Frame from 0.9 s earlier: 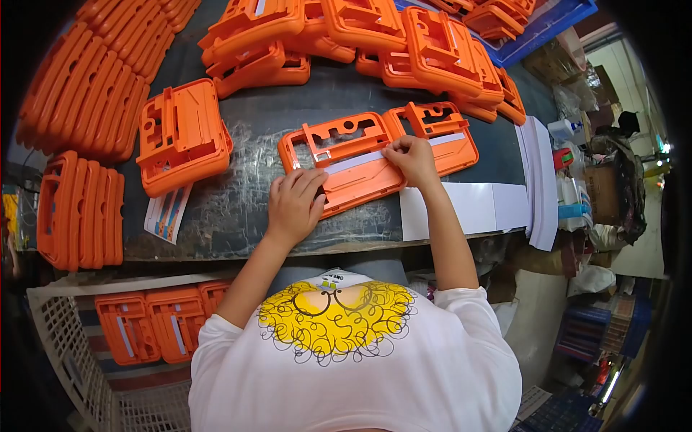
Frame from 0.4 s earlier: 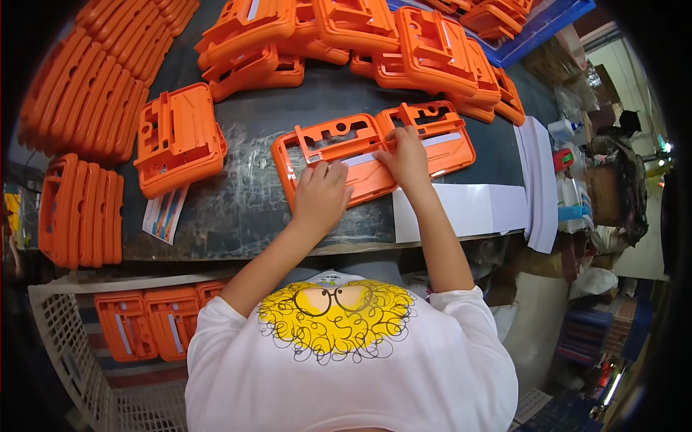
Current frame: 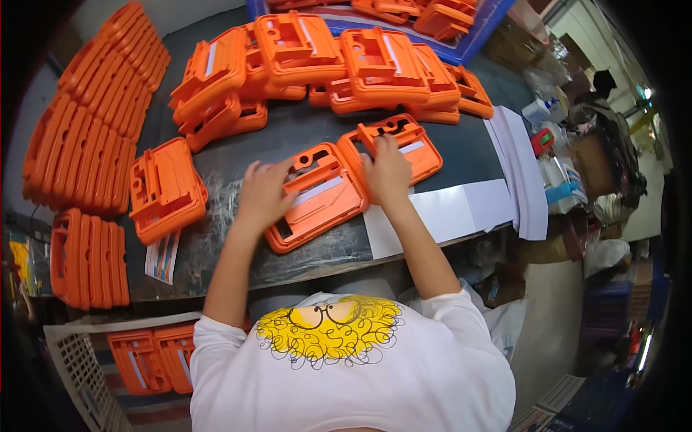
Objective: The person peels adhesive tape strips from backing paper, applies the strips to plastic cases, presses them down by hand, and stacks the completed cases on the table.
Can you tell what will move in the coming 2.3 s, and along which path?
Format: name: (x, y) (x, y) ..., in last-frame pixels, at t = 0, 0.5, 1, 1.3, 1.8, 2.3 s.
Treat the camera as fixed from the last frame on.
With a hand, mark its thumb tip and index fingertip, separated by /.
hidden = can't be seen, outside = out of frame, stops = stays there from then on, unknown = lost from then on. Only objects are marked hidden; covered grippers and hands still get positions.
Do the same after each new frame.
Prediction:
orange plastic case with tape strip: (314, 197) (288, 202) (288, 203) (303, 194) (477, 92) (454, 65)
orange plastic case with tape strip: (393, 153) (457, 147) (487, 88) (483, 81) hidden hidden
left hand: (299, 191)/(296, 166) (270, 212)/(265, 186) (268, 213)/(261, 198) (283, 205)/(272, 196) (362, 190)/(366, 155) (152, 183)/(135, 173)
right hand: (365, 157)/(376, 140) (475, 169)/(478, 156) (492, 95)/(491, 90) (483, 90)/(487, 84) (504, 110)/(508, 105) (487, 90)/(490, 88)

